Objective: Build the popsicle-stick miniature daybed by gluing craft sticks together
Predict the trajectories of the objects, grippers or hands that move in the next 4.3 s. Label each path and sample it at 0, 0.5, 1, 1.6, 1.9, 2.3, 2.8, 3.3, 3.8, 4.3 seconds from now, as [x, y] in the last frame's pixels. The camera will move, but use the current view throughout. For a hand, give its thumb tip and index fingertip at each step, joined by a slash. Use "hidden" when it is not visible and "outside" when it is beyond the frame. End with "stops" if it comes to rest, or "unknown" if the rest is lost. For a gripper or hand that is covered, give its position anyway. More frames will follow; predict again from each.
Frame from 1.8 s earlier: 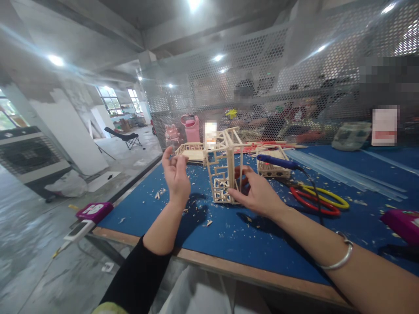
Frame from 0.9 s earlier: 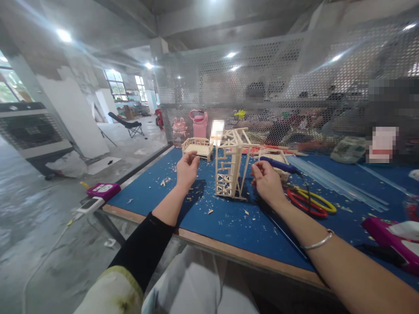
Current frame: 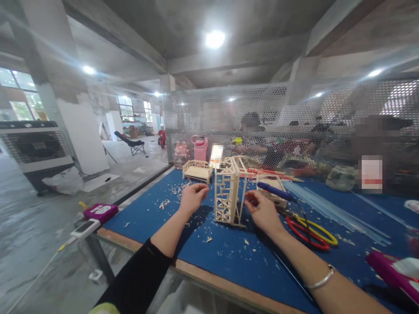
left hand: [209, 188]/[209, 190] [202, 182]/[199, 188] [206, 187]/[201, 186] [207, 189]/[206, 188] [208, 191]/[205, 187] [208, 186]/[205, 194] [207, 186]/[205, 192] [210, 184]/[208, 177] unknown
right hand: [246, 201]/[244, 197] [245, 199]/[249, 198] [245, 202]/[245, 196] [247, 200]/[257, 208] [253, 209]/[254, 206] [245, 194]/[253, 204] [254, 195]/[254, 196] [251, 198]/[253, 201] [259, 189]/[260, 189] [253, 199]/[251, 196]

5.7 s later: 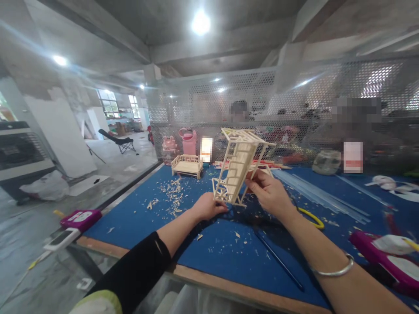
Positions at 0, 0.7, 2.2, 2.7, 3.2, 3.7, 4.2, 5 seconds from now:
popsicle-stick miniature daybed: [238, 167] [227, 179] [228, 180] [225, 176] [214, 175] [224, 189] [219, 188] [221, 190]
right hand: [245, 180]/[240, 179] [234, 189]/[232, 192] [234, 189]/[235, 194] [244, 191]/[236, 185] [241, 209]/[238, 215] [259, 188]/[259, 185] [234, 195]/[245, 191] [244, 199]/[262, 206]

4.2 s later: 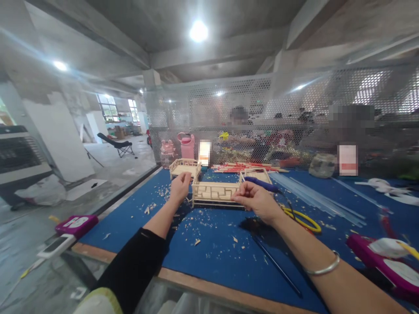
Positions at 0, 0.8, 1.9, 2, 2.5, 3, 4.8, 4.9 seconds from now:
popsicle-stick miniature daybed: [217, 192] [219, 194] [220, 192] [219, 191] [213, 186] [215, 188] [230, 179] [230, 182]
left hand: [189, 173]/[192, 176] [195, 178]/[196, 183] [201, 185]/[202, 188] [198, 182]/[199, 185] [194, 177]/[193, 180] [194, 178]/[194, 182] [203, 175]/[202, 178] [199, 173]/[200, 172]
right hand: [232, 199]/[243, 195] [241, 203]/[260, 211] [244, 205]/[248, 210] [242, 201]/[247, 207] [238, 198]/[243, 202] [247, 198]/[247, 200] [225, 184]/[226, 185] [225, 187]/[226, 188]

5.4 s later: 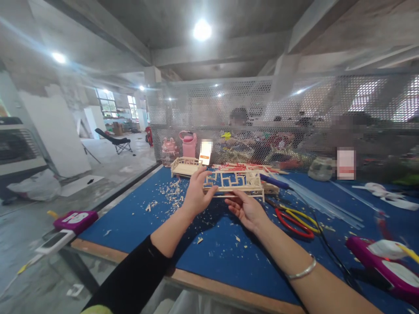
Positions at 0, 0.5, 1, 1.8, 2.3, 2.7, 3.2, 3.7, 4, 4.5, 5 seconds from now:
left hand: [215, 186]/[211, 174] [215, 186]/[214, 180] [210, 181]/[209, 184] [220, 187]/[223, 185] [221, 189]/[222, 188] [212, 177]/[216, 182] [211, 184]/[214, 178] [231, 179]/[232, 180] [187, 156]/[194, 170] [214, 186]/[208, 176] [213, 187]/[205, 176]
right hand: [232, 190]/[231, 191] [229, 192]/[228, 194] [222, 194]/[225, 193] [227, 192]/[226, 192] [224, 194]/[223, 192] [223, 193]/[224, 196] [224, 192]/[226, 194] [226, 191]/[225, 193] [229, 190]/[232, 191] [229, 191]/[232, 191] [229, 191]/[228, 196]

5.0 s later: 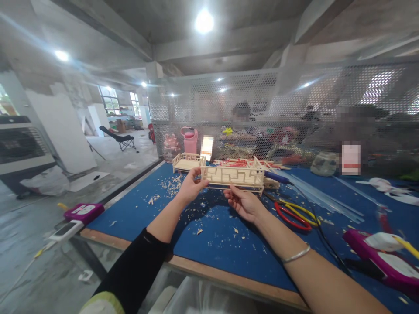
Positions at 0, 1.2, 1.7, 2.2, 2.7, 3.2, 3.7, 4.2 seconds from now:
popsicle-stick miniature daybed: [233, 177] [226, 181] [227, 185] [220, 182] [221, 183] [223, 178] [230, 174] [231, 176]
left hand: [211, 181]/[205, 170] [203, 179]/[203, 169] [214, 189]/[212, 188] [225, 195]/[226, 181] [197, 175]/[199, 176] unknown
right hand: [228, 186]/[227, 190] [244, 194]/[249, 181] [266, 172]/[263, 176] [267, 174]/[261, 178] [244, 193]/[240, 184] [242, 176]/[245, 176] [245, 174]/[247, 176] [241, 176]/[246, 182]

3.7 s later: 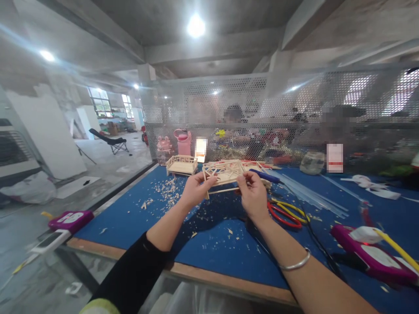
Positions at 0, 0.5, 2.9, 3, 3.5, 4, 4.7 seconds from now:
left hand: [219, 178]/[218, 180] [218, 179]/[216, 183] [180, 179]/[183, 185] [179, 179]/[180, 186] [193, 186]/[192, 182] [196, 186]/[197, 175] [189, 198]/[193, 190]
right hand: [237, 176]/[240, 177] [234, 178]/[239, 183] [244, 193]/[243, 184] [244, 193]/[243, 184] [241, 193]/[236, 181] [241, 192]/[237, 178] [246, 191]/[244, 188]

